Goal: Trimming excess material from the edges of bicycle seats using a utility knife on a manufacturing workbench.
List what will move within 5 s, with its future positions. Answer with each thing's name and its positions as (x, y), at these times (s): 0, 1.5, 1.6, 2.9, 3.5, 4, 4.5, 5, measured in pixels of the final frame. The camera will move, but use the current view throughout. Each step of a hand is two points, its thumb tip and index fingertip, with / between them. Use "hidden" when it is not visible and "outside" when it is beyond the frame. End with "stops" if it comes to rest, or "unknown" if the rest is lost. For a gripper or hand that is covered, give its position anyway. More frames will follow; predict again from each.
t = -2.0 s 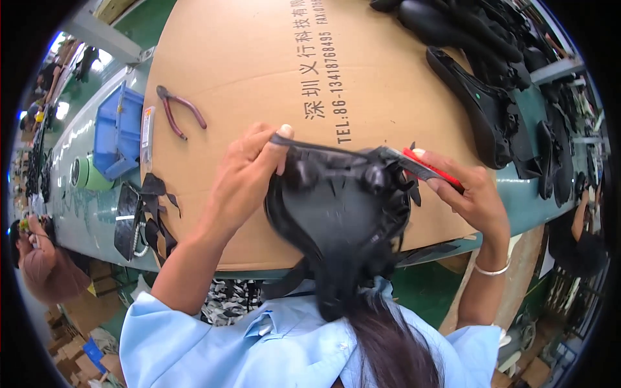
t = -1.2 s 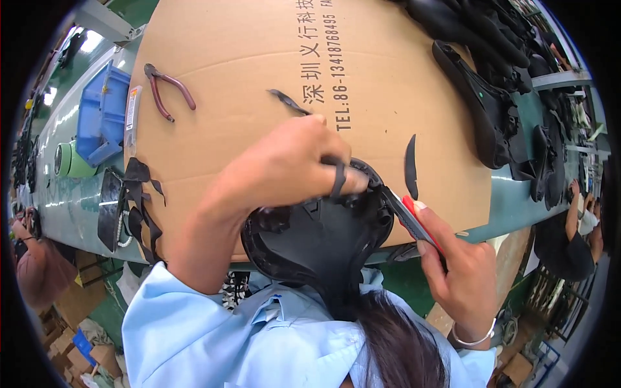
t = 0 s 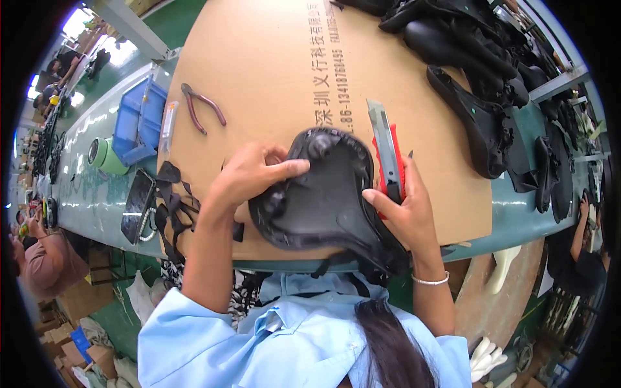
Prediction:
red utility knife: (388, 160) (421, 191) (419, 192) (407, 252) (391, 240) (406, 249) (454, 220) (379, 250)
black bicycle seat: (325, 199) (177, 13) (177, 13) hidden hidden hidden hidden hidden
black bicycle seat with green sticker: hidden (341, 156) (340, 157) (340, 156) (348, 158) (349, 158) (343, 169) (345, 166)
left hand: (298, 163)/(281, 156) (392, 245)/(374, 255) (398, 251)/(374, 258) (374, 143)/(370, 143) (341, 190)/(343, 181) (344, 181)/(345, 176) (377, 182)/(371, 173) (391, 142)/(383, 145)
right hand: (365, 191)/(386, 153) (401, 209)/(411, 194) (402, 211)/(412, 198) (414, 268)/(405, 237) (401, 261)/(404, 229) (420, 272)/(397, 237) (453, 240)/(448, 207) (383, 267)/(380, 228)

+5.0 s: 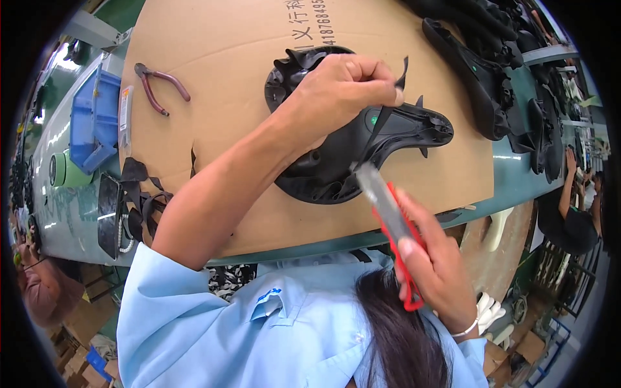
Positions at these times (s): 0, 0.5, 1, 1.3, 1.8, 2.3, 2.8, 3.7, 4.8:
red utility knife: (393, 228) (409, 117) (415, 193) (388, 204) (395, 160) (384, 137) (368, 173) (399, 157) (432, 194)
black bicycle seat with green sticker: (344, 131) (316, 156) (289, 148) (294, 149) (269, 145) (276, 132) (284, 116) (278, 138) (304, 206)
long black trim strip: hidden hidden hidden hidden (344, 155) (319, 57) outside (270, 67) (162, 55)
short thin black trim strip: (386, 112) (304, 131) (228, 159) stops
left hand: (402, 100)/(391, 104) (251, 105)/(244, 105) (363, 187)/(345, 192) (349, 188)/(346, 192) (321, 152)/(318, 155) (318, 26)/(300, 38) outside (232, 45)/(254, 63) (173, 86)/(162, 74)
right hand: (401, 249)/(390, 201) (380, 148)/(396, 116) (416, 208)/(426, 171) (410, 238)/(397, 195) (417, 189)/(399, 147) (398, 160)/(393, 113) (374, 194)/(377, 146) (401, 179)/(398, 132) (397, 229)/(434, 180)

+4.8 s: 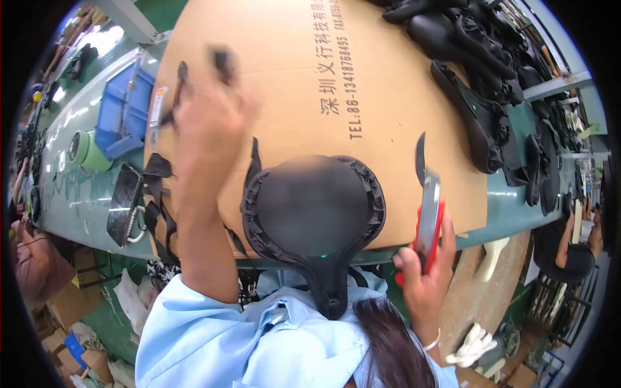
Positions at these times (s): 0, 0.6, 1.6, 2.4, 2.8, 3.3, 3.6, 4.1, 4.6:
red utility knife: (427, 221) (471, 184) (452, 198) (407, 173) (409, 217) (422, 268) (416, 252) (402, 241) (426, 248)
black bicycle seat with green sticker: (315, 223) outside outside hidden hidden hidden hidden hidden hidden
black bicycle seat with green sticker: hidden outside (340, 98) (339, 152) (339, 157) (349, 163) stops
long black trim strip: (215, 68) (218, 133) stops
left hand: (222, 99)/(213, 86) outside/(208, 2) (315, 131)/(277, 120) (371, 173)/(360, 174) (367, 178)/(355, 180) (365, 231)/(377, 214) (355, 201)/(354, 192) (357, 200)/(353, 198) (357, 201)/(352, 199)
right hand: (395, 250)/(430, 209) (453, 190)/(468, 176) (431, 197)/(445, 186) (398, 204)/(417, 169) (413, 230)/(416, 198) (420, 282)/(435, 254) (415, 265)/(423, 239) (412, 263)/(414, 238) (443, 267)/(424, 240)

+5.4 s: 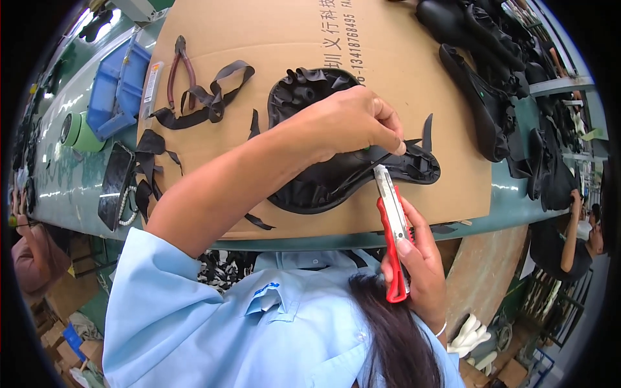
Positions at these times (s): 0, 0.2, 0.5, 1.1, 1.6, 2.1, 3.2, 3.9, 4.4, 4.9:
red utility knife: (393, 228) (385, 223) (414, 236) (414, 108) (396, 189) (398, 149) (386, 158) (390, 207) (431, 151) (430, 178)
black bicycle seat with green sticker: (335, 155) (333, 155) (334, 150) (303, 140) (312, 139) (294, 118) (319, 91) (326, 110) (353, 195) (334, 181)
long black trim strip: hidden hidden hidden hidden hidden (359, 122) (351, 54) (359, 59) (376, 130) (360, 122)
short thin black trim strip: (388, 157) (385, 160) (399, 80) (294, 65) (294, 65) hidden hidden hidden hidden hidden
left hand: (401, 151)/(393, 147) (405, 151)/(397, 147) (397, 78)/(388, 71) (354, 153)/(334, 157) (363, 169)/(358, 173) (365, 120)/(363, 116) (389, 5)/(383, 16) (359, 45)/(346, 50) (377, 115)/(357, 124) (422, 193)/(407, 192)
right hand: (402, 239)/(397, 201) (396, 234)/(385, 197) (414, 268)/(394, 234) (402, 138)/(401, 128) (412, 227)/(407, 182) (422, 174)/(414, 134) (397, 177)/(398, 130) (385, 230)/(398, 189) (438, 166)/(417, 135) (436, 202)/(427, 163)

